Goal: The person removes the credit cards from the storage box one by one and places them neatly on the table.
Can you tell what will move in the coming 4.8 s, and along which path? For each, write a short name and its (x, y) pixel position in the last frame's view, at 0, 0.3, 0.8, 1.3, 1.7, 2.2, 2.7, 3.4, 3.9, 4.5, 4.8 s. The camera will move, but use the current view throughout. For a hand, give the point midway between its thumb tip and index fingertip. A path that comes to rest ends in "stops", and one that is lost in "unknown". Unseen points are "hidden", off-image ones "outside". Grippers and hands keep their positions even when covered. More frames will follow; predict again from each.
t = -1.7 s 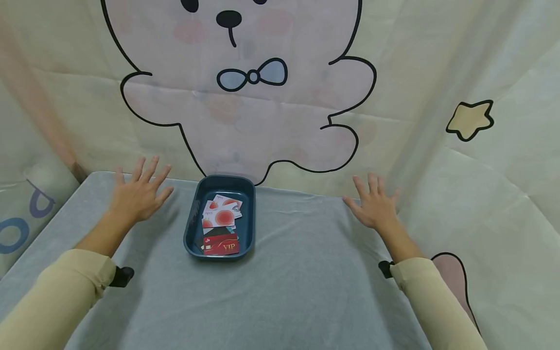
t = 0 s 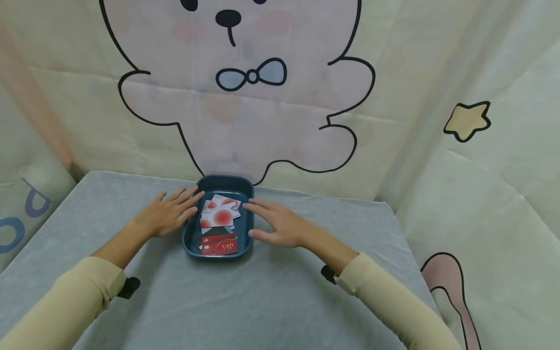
red VIP card: (220, 244) (220, 244) (220, 244) (219, 245) (217, 246) (215, 247) (215, 246) (216, 242) (226, 218) (265, 199) (279, 200)
right hand: (249, 220) (235, 222) (223, 228) (224, 232) (223, 236) (221, 242) (221, 240) (225, 233) (234, 214) (272, 194) (286, 194)

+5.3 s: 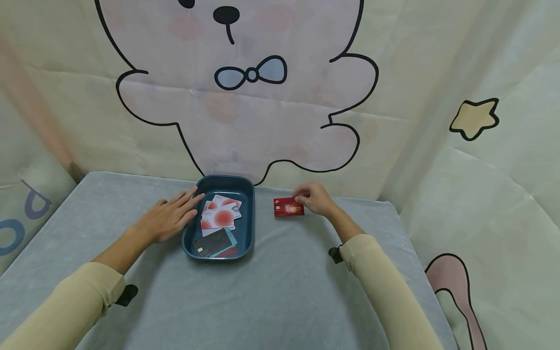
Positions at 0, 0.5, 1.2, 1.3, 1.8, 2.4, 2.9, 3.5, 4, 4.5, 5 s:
right hand: (298, 198) (300, 202) (300, 203) (300, 203) (300, 199) (260, 193) (227, 214) (217, 229) (219, 234) (219, 243) (218, 240)

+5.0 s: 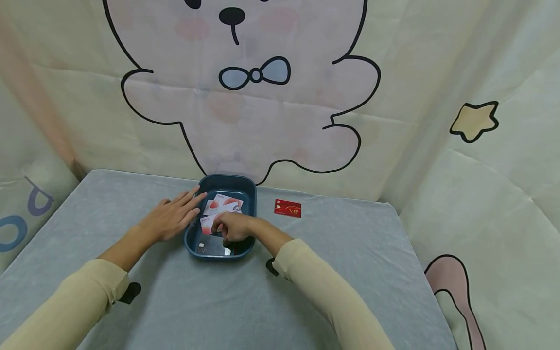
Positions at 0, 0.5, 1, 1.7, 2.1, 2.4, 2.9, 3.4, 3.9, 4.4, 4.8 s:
plain black card: (214, 246) (216, 246) (219, 239) (251, 205) (277, 191) (294, 191) (311, 202) (316, 211) stops
right hand: (220, 239) (220, 239) (223, 230) (256, 196) (285, 182) (305, 183) (323, 194) (328, 202) stops

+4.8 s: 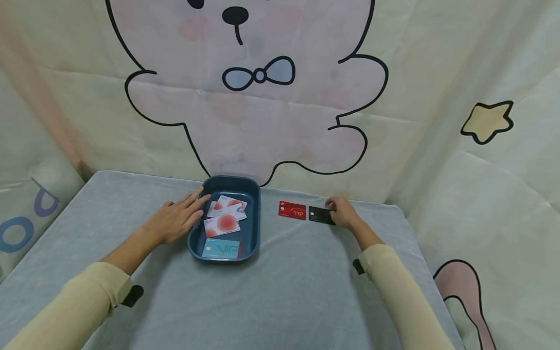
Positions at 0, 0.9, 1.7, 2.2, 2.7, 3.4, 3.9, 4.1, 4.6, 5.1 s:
right hand: (333, 208) (273, 200) (238, 225) (228, 238) (222, 243) (221, 242) (220, 243) (220, 242) (223, 243) (225, 235)

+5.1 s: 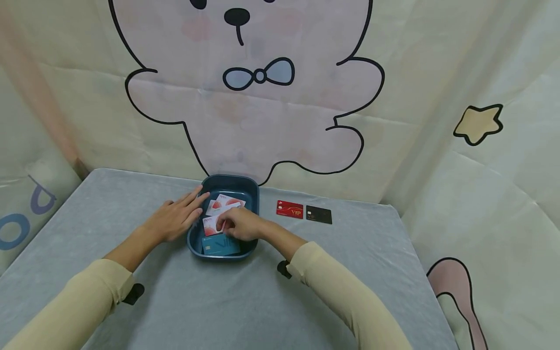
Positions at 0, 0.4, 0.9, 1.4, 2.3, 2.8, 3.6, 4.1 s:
light blue VIP card: (220, 244) (223, 238) (245, 214) (278, 203) (289, 226) stops
right hand: (224, 232) (226, 223) (250, 202) (284, 192) (295, 216) (296, 222) (295, 221) (282, 201)

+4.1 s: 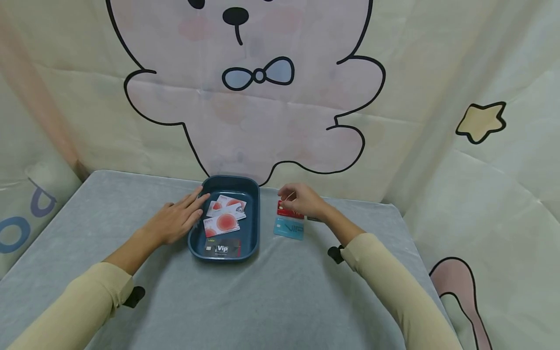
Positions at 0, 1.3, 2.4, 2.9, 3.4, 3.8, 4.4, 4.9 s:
black card with white Vip lettering: (222, 247) (222, 247) (220, 248) (221, 249) (224, 246) (221, 246) (219, 235) (241, 211)
right hand: (283, 202) (226, 230) (221, 243) (222, 241) (223, 241) (221, 240) (221, 228) (242, 203)

